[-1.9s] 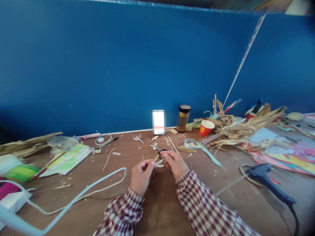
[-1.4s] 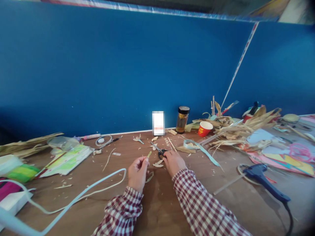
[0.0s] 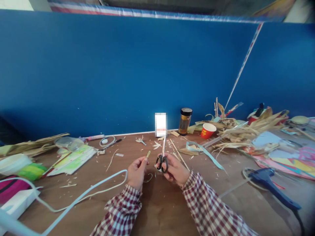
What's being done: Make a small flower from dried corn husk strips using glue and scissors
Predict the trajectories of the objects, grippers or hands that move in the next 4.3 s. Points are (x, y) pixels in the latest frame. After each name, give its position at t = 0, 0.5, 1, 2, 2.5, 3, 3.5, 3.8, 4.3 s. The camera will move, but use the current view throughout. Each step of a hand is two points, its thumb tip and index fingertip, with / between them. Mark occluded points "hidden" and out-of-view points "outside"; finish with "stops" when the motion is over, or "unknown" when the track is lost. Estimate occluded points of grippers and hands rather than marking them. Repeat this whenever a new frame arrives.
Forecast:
black-handled scissors: (162, 159) (160, 168) (159, 168) (159, 168) (159, 168) (159, 168) (160, 170) (159, 171) (168, 158)
small folded corn husk strip: (148, 155) (146, 153) (150, 156) (150, 156) (151, 157) (150, 157) (151, 159) (151, 160) hidden
left hand: (148, 158)/(148, 160) (146, 157)/(146, 158) (149, 159)/(149, 161) (150, 160)/(149, 159) (149, 160)/(150, 162) (149, 160)/(150, 163) (150, 161)/(150, 165) (150, 161)/(151, 166) (141, 157)/(142, 154)
right hand: (163, 163)/(160, 156) (160, 177)/(159, 166) (157, 178)/(158, 169) (158, 176)/(159, 170) (158, 177)/(158, 169) (157, 178)/(158, 171) (157, 178)/(161, 176) (158, 179)/(161, 177) (168, 166)/(173, 157)

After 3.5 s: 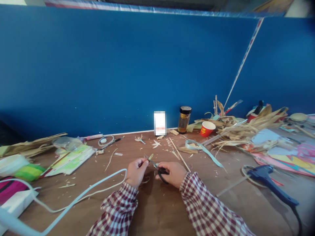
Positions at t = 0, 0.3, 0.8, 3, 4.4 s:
black-handled scissors: (159, 169) (159, 170) (168, 157) stops
left hand: (149, 160)/(150, 164) (149, 161)/(150, 165) (140, 156)/(141, 153) (144, 155)/(148, 159) (153, 161)/(155, 159)
right hand: (156, 177)/(160, 175) (157, 178)/(160, 175) (167, 164)/(172, 156) (195, 125)/(195, 126) (155, 162)/(156, 165)

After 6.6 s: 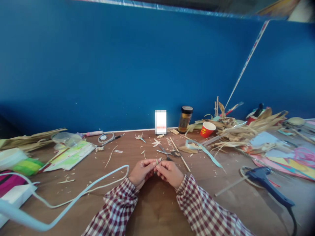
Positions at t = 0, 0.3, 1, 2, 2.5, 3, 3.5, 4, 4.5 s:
left hand: (157, 163)/(161, 162) (157, 163)/(159, 164) (159, 167)/(158, 172) (161, 165)/(160, 169) (160, 166)/(160, 169) (159, 163)/(158, 167) (158, 164)/(158, 169) (157, 164)/(159, 169) (157, 161)/(159, 163)
right hand: (156, 165)/(155, 171) (156, 166)/(157, 173) (160, 162)/(159, 165) (161, 161)/(159, 164) (161, 161)/(159, 164) (159, 162)/(159, 161) (160, 162)/(159, 162) stops

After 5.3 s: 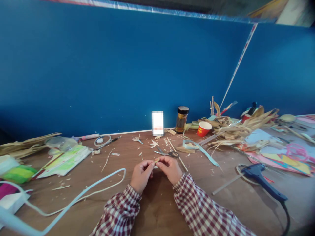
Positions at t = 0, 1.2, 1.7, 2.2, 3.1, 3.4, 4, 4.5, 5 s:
left hand: (154, 163)/(156, 164) (153, 168)/(153, 169) (154, 164)/(151, 159) (156, 165)/(156, 164) (158, 168)/(158, 164) (157, 167)/(157, 165) (154, 165)/(156, 164) (160, 168)/(158, 166) (159, 166)/(159, 166)
right hand: (157, 162)/(156, 162) (163, 157)/(161, 159) (159, 161)/(158, 161) (158, 163)/(157, 163) (158, 164)/(156, 164) (157, 165)/(155, 165) (157, 162)/(156, 162) stops

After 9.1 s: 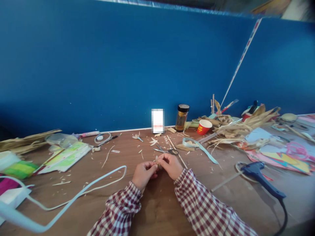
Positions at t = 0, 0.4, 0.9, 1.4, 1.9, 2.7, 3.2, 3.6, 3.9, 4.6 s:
left hand: (160, 165)/(159, 166) (160, 165)/(158, 168) (159, 163)/(159, 164) (156, 162)/(156, 165) (152, 162)/(151, 170) (155, 162)/(157, 158) (152, 160)/(153, 156) (155, 161)/(155, 157) (152, 159)/(152, 156) (155, 162)/(158, 158)
right hand: (158, 159)/(158, 162) (158, 160)/(158, 162) (158, 159)/(159, 162) (159, 158)/(158, 160) (162, 154)/(162, 156) (159, 158)/(158, 158) (159, 158)/(159, 157) (159, 157)/(158, 159) (156, 163)/(156, 165) (157, 158)/(157, 163)

